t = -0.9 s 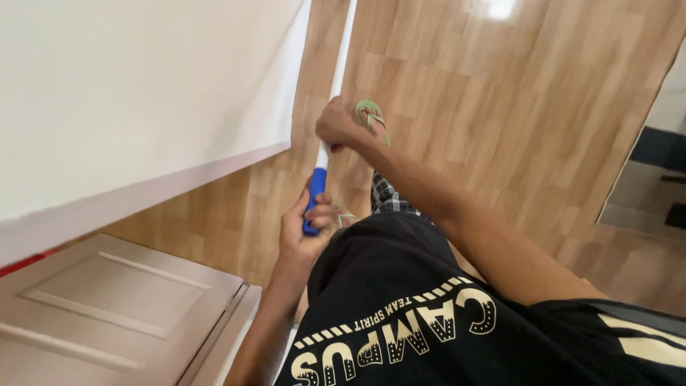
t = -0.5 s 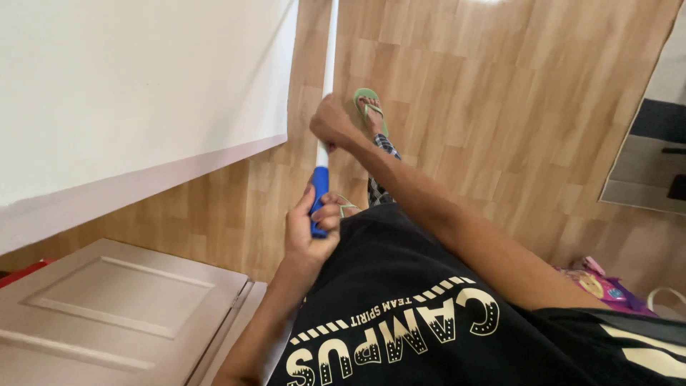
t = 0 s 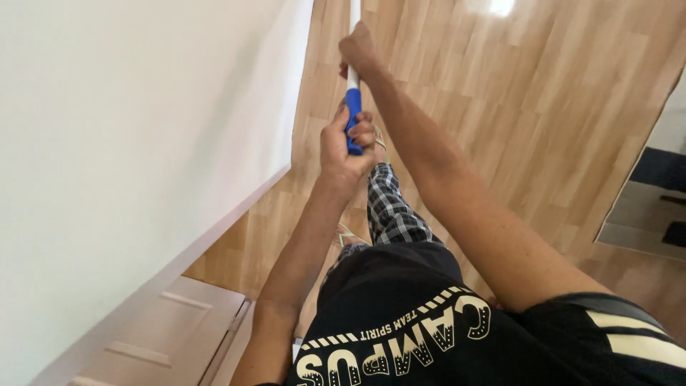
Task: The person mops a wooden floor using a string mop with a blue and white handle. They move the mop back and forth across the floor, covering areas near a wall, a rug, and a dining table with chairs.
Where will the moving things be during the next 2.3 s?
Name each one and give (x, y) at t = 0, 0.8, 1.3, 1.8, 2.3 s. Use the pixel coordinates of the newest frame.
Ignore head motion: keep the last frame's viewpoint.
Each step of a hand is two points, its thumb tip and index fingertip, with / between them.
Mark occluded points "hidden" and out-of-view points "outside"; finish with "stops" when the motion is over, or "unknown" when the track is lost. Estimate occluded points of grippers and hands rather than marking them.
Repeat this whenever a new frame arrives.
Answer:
string mop with blue and white handle: (355, 9) (360, 132) (373, 186) (385, 232) (376, 116)
left hand: (350, 110)/(350, 100) (350, 223)/(348, 209) (384, 213)/(383, 195) (385, 220)/(386, 197) (378, 135)/(368, 101)
right hand: (353, 46)/(353, 36) (359, 186)/(360, 189) (375, 293)/(371, 299) (406, 379)/outside (377, 237)/(374, 253)

